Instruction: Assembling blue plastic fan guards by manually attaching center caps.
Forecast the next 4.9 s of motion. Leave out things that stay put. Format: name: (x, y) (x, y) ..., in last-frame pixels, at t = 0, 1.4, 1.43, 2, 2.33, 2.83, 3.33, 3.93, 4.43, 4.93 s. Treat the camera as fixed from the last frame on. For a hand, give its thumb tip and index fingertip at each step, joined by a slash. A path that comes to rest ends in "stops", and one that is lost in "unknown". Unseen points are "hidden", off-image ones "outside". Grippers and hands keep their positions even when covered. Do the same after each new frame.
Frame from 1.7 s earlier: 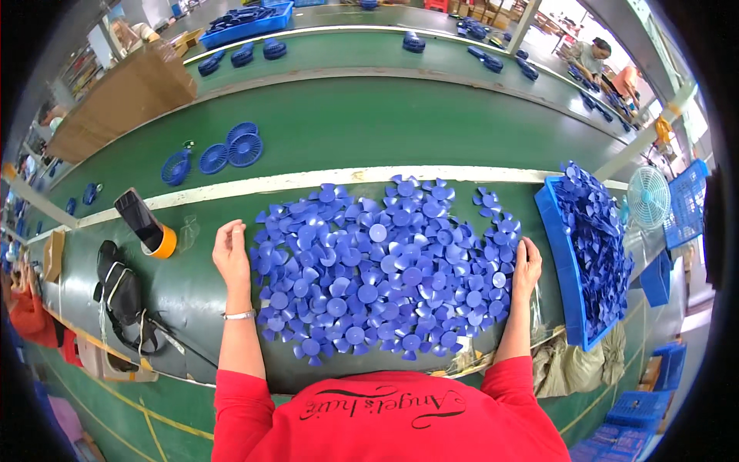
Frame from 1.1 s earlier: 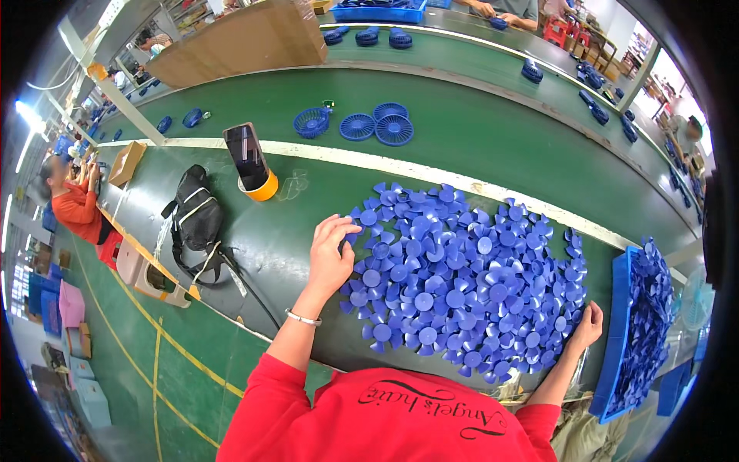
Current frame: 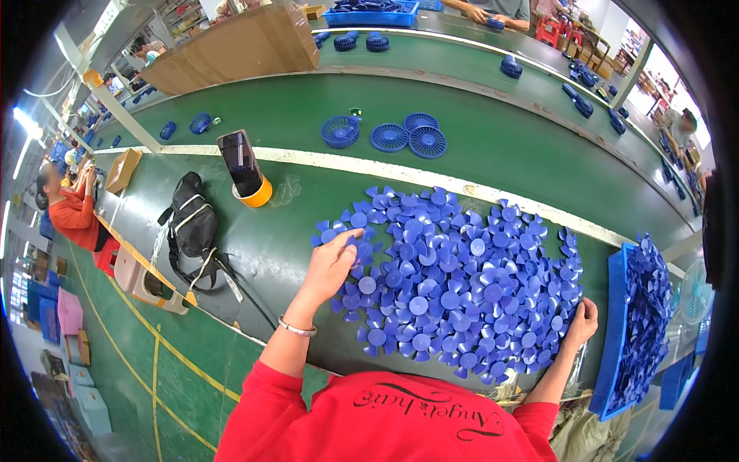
blue round fan guard with wired motor: (339, 131) (339, 131) (339, 131) (339, 131) (422, 148) (470, 224) (460, 272) (469, 275) (453, 284) (541, 175)
blue plastic fan blade: hidden (580, 237) (579, 239) (577, 237) (566, 237) (529, 255) (541, 305) (497, 291) (477, 298) (555, 178)
left hand: (355, 250)/(356, 234) (377, 195)/(378, 189) (375, 194)/(376, 188) (400, 143)/(386, 154) (403, 144)/(399, 145) (456, 204)/(464, 204) (459, 259)/(473, 254) (460, 282)/(455, 252) (448, 289)/(445, 269) (353, 197)/(351, 183)
right hand: (582, 303)/(584, 299) (554, 246)/(564, 234) (551, 246)/(561, 233) (555, 244)/(561, 236) (561, 247)/(568, 236) (521, 254)/(535, 227) (477, 303)/(489, 277) (462, 291)/(494, 246) (445, 293)/(471, 276) (540, 200)/(563, 188)

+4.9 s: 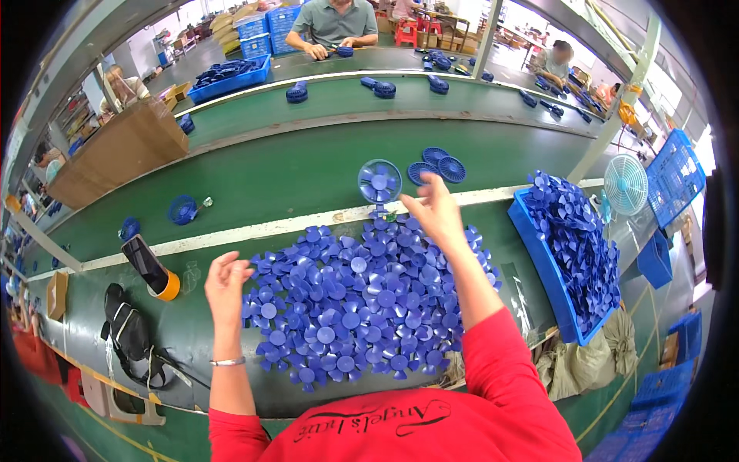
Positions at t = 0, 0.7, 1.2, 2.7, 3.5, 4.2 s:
blue round fan guard with wired motor: (379, 181) (474, 166) stops
blue round fan guard with wired motor: (182, 209) (182, 209) (182, 209) (182, 209) (182, 209) (296, 203)
blue plastic fan blade: (379, 181) (413, 176) (413, 176) (413, 176) hidden hidden
blue plastic fan blade: hidden hidden hidden hidden (462, 232) (434, 208)
left hand: (240, 264)/(235, 253) (219, 285)/(219, 281) (220, 287)/(220, 282) (220, 289)/(220, 286) (260, 211)/(258, 211) (334, 177)/(333, 186)
right hand: (404, 199)/(424, 177) (422, 268)/(424, 267) (441, 246)/(442, 235) (373, 240)/(374, 232) (462, 238)/(469, 228) (431, 221)/(433, 198)

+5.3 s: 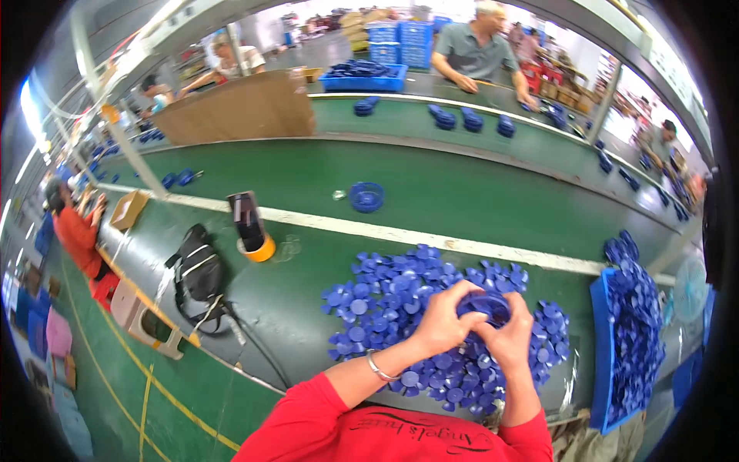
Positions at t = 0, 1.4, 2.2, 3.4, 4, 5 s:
blue round fan guard with wired motor: (483, 307) (583, 224) stops
blue round fan guard with wired motor: (366, 196) (421, 210) (459, 309) (531, 234) stops
blue plastic fan blade: (483, 307) (562, 210) hidden hidden hidden hidden
blue plastic fan blade: hidden (540, 293) (473, 308) (531, 233) stops
left hand: (483, 315)/(479, 294) (403, 206)/(397, 201) (474, 308)/(464, 286) (319, 259)/(317, 252) (317, 262)/(317, 258) (349, 266)/(349, 262)
right hand: (473, 320)/(496, 302) (534, 304)/(544, 292) (474, 321)/(484, 299) (569, 291)/(566, 290) (547, 299)/(545, 294) (570, 305)/(569, 301)

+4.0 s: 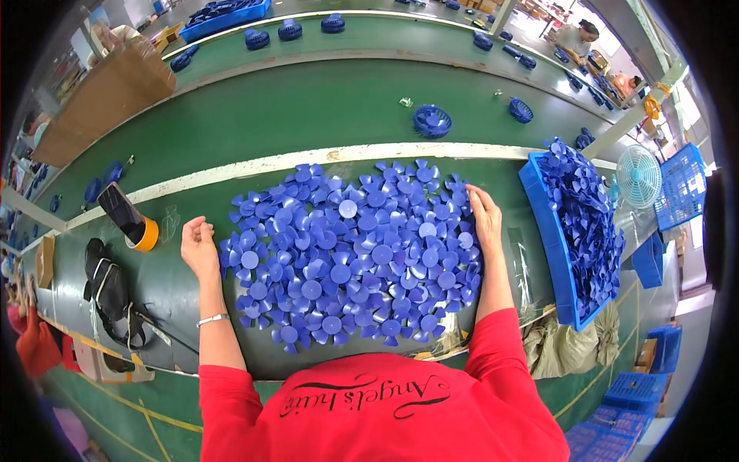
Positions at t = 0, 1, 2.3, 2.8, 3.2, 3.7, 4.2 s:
left hand: (204, 223)/(204, 219) (235, 215)/(234, 210) (236, 220)/(234, 212) (223, 199)/(224, 195) (221, 201)/(221, 197) (219, 204)/(220, 200) (227, 207)/(227, 205)
right hand: (473, 194)/(469, 188) (502, 197)/(500, 192) (503, 195)/(501, 188) (514, 197)/(514, 189) (308, 395)/(298, 395) (299, 392)/(290, 392) (318, 374)/(304, 372)

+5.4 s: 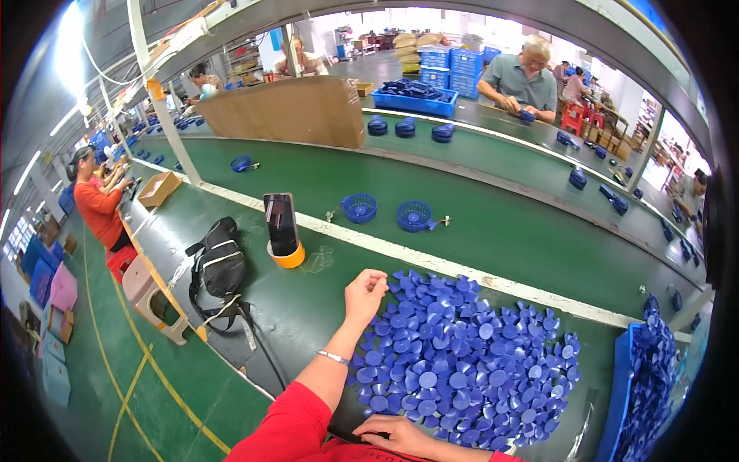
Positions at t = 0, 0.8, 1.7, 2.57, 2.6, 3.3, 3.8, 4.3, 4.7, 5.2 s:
blue round fan guard with wired motor: (415, 215) (415, 215) (415, 215) (516, 306) (515, 312) (484, 350) (491, 367) (492, 366) (587, 300) (603, 262)
blue round fan guard with wired motor: (359, 208) (359, 208) (359, 208) (359, 208) (359, 208) (359, 208) (359, 208) (359, 208) (359, 208) (512, 262)
blue plastic fan blade: hidden hidden (569, 346) (572, 344) (578, 346) (513, 365) (506, 372) (495, 369) (585, 300) (596, 259)
left hand: (384, 279)/(385, 276) (376, 275)/(377, 273) (455, 236)/(447, 245) (507, 286)/(512, 291) (504, 295)/(511, 300) (496, 353)/(504, 341) (504, 377)/(507, 355) (504, 377)/(508, 347) (492, 329)/(497, 309) (523, 264)/(504, 264)
right hand: (365, 438)/(357, 430) (359, 436)/(352, 434) (560, 368)/(566, 352) (575, 357)/(587, 342) (579, 357)/(591, 342) (502, 385)/(522, 365) (501, 385)/(536, 356) (493, 378)/(519, 366) (588, 311)/(586, 307) (552, 336)/(551, 318)

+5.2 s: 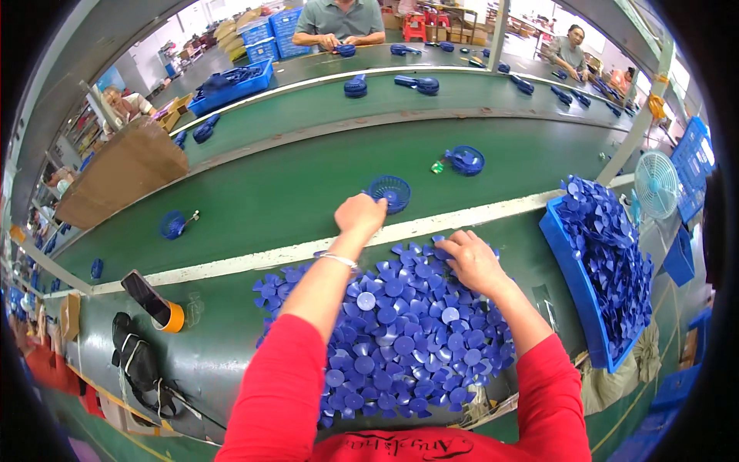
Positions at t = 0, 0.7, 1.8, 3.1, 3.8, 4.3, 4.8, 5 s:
blue round fan guard with wired motor: (389, 194) (377, 197) (435, 240) (549, 154) stops
blue round fan guard with wired motor: (173, 224) (173, 224) (173, 224) (244, 210) (334, 339) outside (382, 443) (438, 373)
blue plastic fan blade: (442, 249) (453, 225) (419, 272) hidden hidden hidden hidden hidden
blue plastic fan blade: hidden hidden hidden (479, 257) (349, 306) (359, 345) (388, 345) (457, 259)
left hand: (385, 202)/(366, 211) (351, 198)/(348, 202) (411, 290)/(401, 262) (239, 220)/(240, 220) (314, 287)/(336, 275) (362, 355)/(353, 334) (333, 349)/(319, 315) (224, 320)/(216, 309)
right hand: (455, 261)/(443, 245) (459, 234)/(460, 214) (408, 293)/(420, 257) (490, 267)/(480, 252) (367, 323)/(363, 298) (356, 372)/(377, 319) (384, 361)/(408, 318) (455, 273)/(461, 250)

